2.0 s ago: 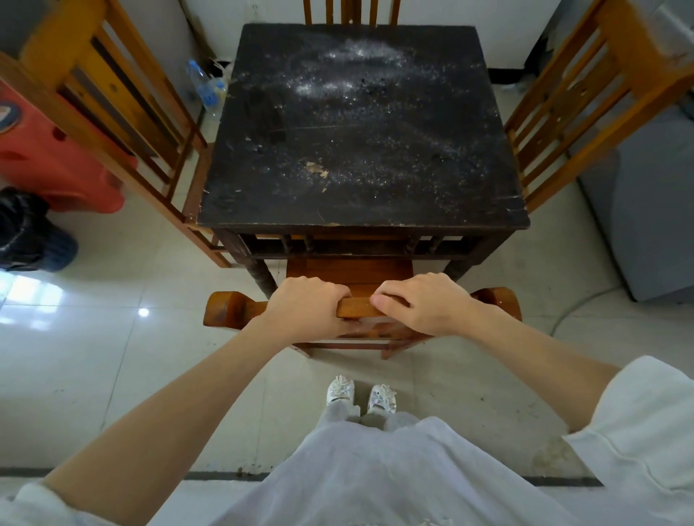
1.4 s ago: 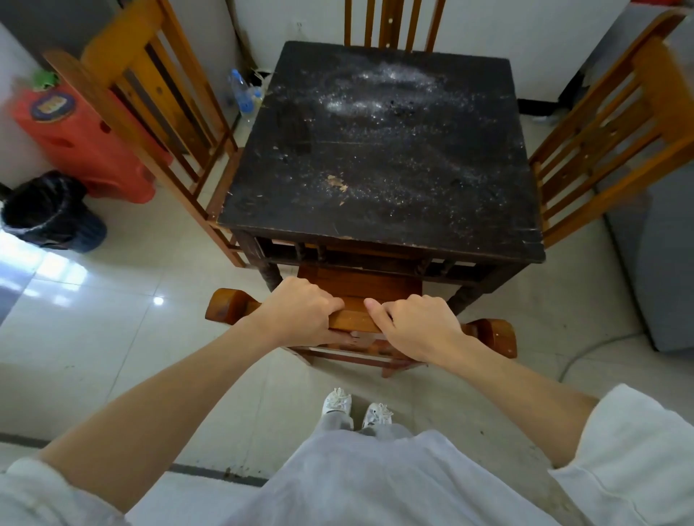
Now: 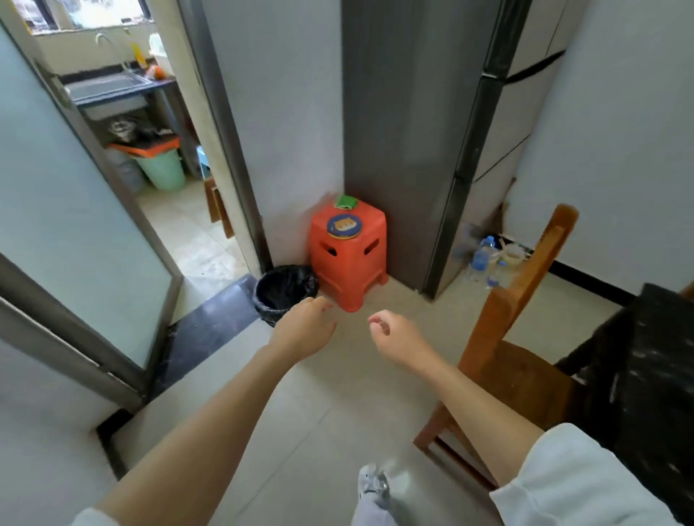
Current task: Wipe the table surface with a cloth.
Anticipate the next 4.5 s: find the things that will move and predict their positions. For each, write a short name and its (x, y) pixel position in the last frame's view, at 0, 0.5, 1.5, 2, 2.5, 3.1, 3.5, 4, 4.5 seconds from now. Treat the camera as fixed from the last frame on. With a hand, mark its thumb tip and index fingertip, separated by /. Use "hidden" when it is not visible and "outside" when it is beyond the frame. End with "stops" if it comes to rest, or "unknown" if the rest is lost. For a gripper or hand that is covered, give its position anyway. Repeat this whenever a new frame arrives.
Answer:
green cloth with white trim: (346, 203) (346, 203) (346, 198) (367, 191) (435, 207) (565, 215) (663, 260) outside outside
left hand: (332, 317)/(331, 306) (321, 181)/(324, 181) (343, 205)/(351, 192) (366, 183)/(366, 183) (430, 196)/(437, 196) (575, 204)/(574, 211) (669, 250)/(666, 254) outside outside
right hand: (373, 323)/(368, 321) (353, 194)/(349, 197) (365, 209)/(363, 211) (369, 193)/(377, 190) (436, 199)/(440, 203) (575, 209)/(577, 213) (677, 254)/(679, 260) outside outside

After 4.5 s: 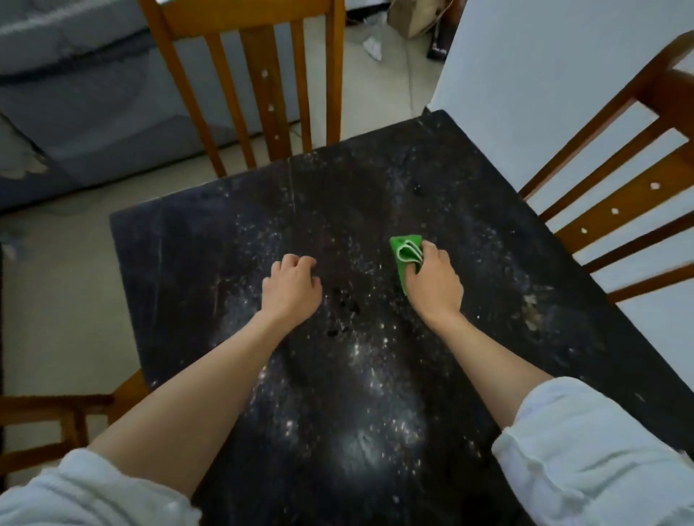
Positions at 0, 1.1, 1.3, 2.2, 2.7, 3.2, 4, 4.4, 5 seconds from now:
green cloth with white trim: (407, 258) (459, 128) (406, 136) (390, 123) (385, 139) (393, 162) (394, 234) (474, 181) (464, 234)
left hand: (316, 274)/(312, 256) (348, 164)/(349, 151) (344, 162)/(344, 148) (313, 151)/(313, 141) (314, 161)/(316, 149) (321, 162)/(318, 149) (329, 167)/(318, 149) (396, 205)/(394, 183) (394, 208)/(390, 186)
right hand: (412, 259)/(423, 241) (469, 148)/(478, 126) (418, 152)/(418, 133) (401, 133)/(392, 115) (401, 150)/(385, 132) (408, 171)/(394, 155) (405, 245)/(382, 238) (483, 198)/(475, 177) (471, 248)/(457, 229)

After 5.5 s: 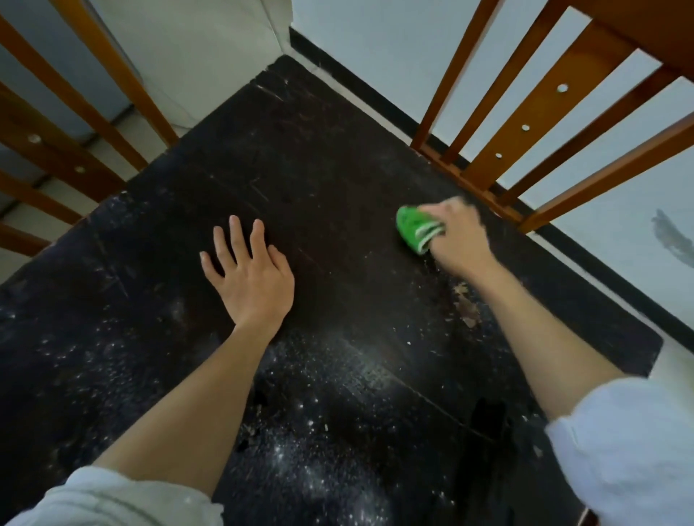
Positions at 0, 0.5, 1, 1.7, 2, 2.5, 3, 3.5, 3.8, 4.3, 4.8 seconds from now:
green cloth with white trim: (418, 229) (449, 270) (505, 269) (433, 421) (662, 331) (581, 274) (454, 184) (351, 354) (434, 266) (412, 341) (435, 420)
left hand: (271, 247)/(253, 222) (280, 246)/(253, 221) (360, 283)/(346, 242) (419, 301)/(401, 258) (419, 301)/(400, 258) (357, 282)/(334, 241) (296, 274)/(260, 230) (280, 275)/(261, 232) (249, 342)/(238, 309) (241, 443)/(229, 402) outside/(229, 483)
right hand: (430, 228)/(419, 206) (461, 281)/(456, 251) (515, 288)/(525, 252) (451, 410)/(427, 379) (656, 342)/(668, 327) (574, 292)/(603, 276) (458, 202)/(475, 176) (360, 355)/(340, 316) (449, 290)/(447, 255) (426, 363)/(422, 321) (456, 447)/(451, 395)

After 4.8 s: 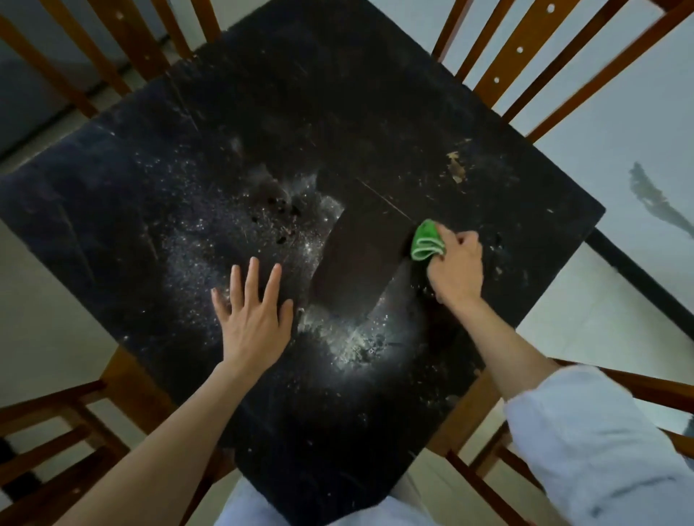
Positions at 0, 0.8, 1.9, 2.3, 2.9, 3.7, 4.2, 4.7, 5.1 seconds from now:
green cloth with white trim: (426, 241) (333, 345) (291, 394) (312, 418) (368, 386) (375, 227) (273, 267) (250, 235) (241, 189)
left hand: (288, 300)/(273, 261) (279, 333)/(273, 297) (226, 370)/(221, 336) (291, 405)/(311, 381) (350, 371)/(332, 388) (248, 251)/(263, 256) (144, 226)/(130, 211) (141, 225)/(123, 205) (138, 219)/(119, 198)
right hand: (440, 256)/(439, 224) (348, 362)/(342, 320) (293, 401)/(308, 365) (319, 392)/(308, 397) (404, 362)/(391, 339) (383, 250)/(384, 221) (290, 268)/(277, 260) (272, 230)/(252, 215) (256, 194)/(246, 180)

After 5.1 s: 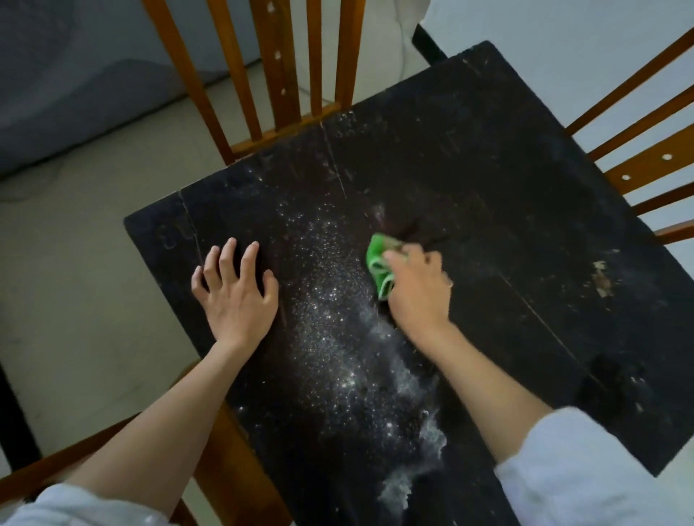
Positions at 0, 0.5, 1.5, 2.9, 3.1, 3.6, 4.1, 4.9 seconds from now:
green cloth with white trim: (382, 264) (368, 269) (406, 274) (397, 108) (377, 101) (325, 165) (251, 242) (238, 324)
left hand: (268, 272)/(253, 246) (315, 243)/(316, 222) (393, 250)/(413, 261) (259, 234)/(242, 211) (261, 233)/(242, 212) (248, 226)/(229, 207) (183, 238)/(152, 213) (159, 264)/(148, 249)
right hand: (400, 274)/(387, 253) (370, 262)/(364, 249) (415, 294)/(414, 256) (413, 130)/(415, 98) (388, 117)/(391, 98) (353, 180)/(330, 148) (274, 246)/(229, 235) (259, 306)/(224, 312)

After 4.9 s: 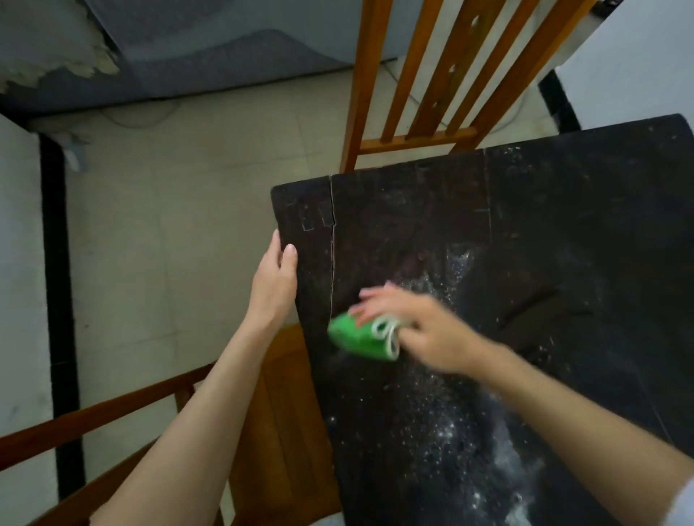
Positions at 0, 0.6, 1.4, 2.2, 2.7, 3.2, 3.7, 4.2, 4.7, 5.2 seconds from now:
green cloth with white trim: (364, 336) (440, 366) (512, 217) (484, 311) (514, 319) (545, 262) (555, 158) (520, 187) (478, 260) (448, 347)
left hand: (291, 244)/(280, 224) (358, 281)/(350, 249) (359, 277)/(350, 249) (360, 277)/(352, 248) (508, 294)/(512, 301) (492, 229)/(508, 252) (434, 243)/(428, 211) (423, 236)/(421, 210) (408, 238)/(416, 210) (345, 305)/(338, 271)
right hand: (392, 325)/(353, 319) (475, 363)/(430, 351) (540, 226)/(517, 209) (512, 326)/(483, 308) (531, 317)/(535, 296) (552, 268)/(552, 258) (568, 178)/(573, 158) (541, 203)/(538, 178) (509, 273)/(492, 242) (482, 360)/(457, 325)

